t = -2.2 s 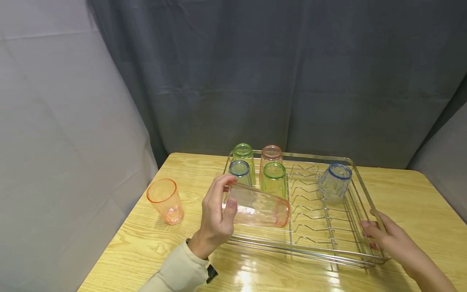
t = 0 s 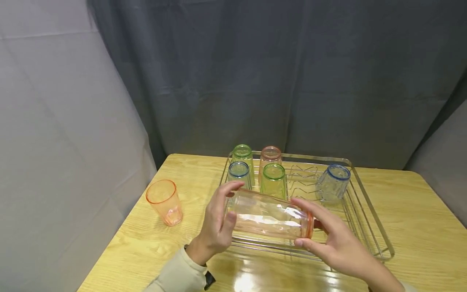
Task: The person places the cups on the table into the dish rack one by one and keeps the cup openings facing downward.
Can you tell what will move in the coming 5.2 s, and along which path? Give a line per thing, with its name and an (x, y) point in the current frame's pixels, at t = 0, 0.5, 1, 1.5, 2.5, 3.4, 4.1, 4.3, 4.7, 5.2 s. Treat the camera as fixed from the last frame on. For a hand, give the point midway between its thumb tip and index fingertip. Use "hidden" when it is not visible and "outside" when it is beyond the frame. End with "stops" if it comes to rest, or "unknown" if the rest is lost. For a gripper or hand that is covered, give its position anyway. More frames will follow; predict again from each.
translucent orange plastic cup: (271, 216) (283, 210) (282, 209) (269, 208) (253, 205) (244, 208) (241, 212) stops
left hand: (243, 193) (225, 187) (224, 192) stops
right hand: (298, 218) (309, 213) (307, 210) (291, 205) (262, 197) (247, 195) (242, 197) stops

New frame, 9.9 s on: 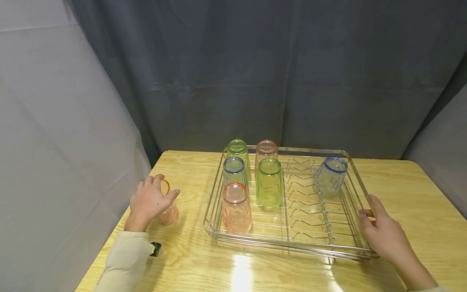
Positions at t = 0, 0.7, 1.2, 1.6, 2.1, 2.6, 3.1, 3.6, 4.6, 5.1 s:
translucent orange plastic cup: (163, 204) (167, 200) (155, 190) hidden hidden (203, 193) (258, 210) (272, 214) (307, 194) (287, 197)
left hand: (180, 182) (175, 181) (161, 171) (167, 172) (198, 178) (202, 179) (239, 194) (249, 196) (222, 186) (221, 187)
right hand: (368, 199) (369, 199) (369, 199) (369, 199) (365, 194) (331, 192) (293, 206) (300, 211) (323, 188) (298, 187)

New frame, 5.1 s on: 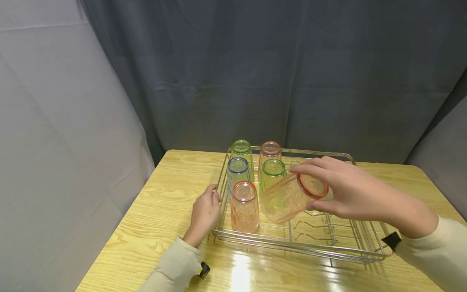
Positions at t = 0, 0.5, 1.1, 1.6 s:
translucent orange plastic cup: (293, 197) (280, 202) (267, 207) (271, 211)
right hand: (302, 188) (286, 191) (271, 195) (274, 199)

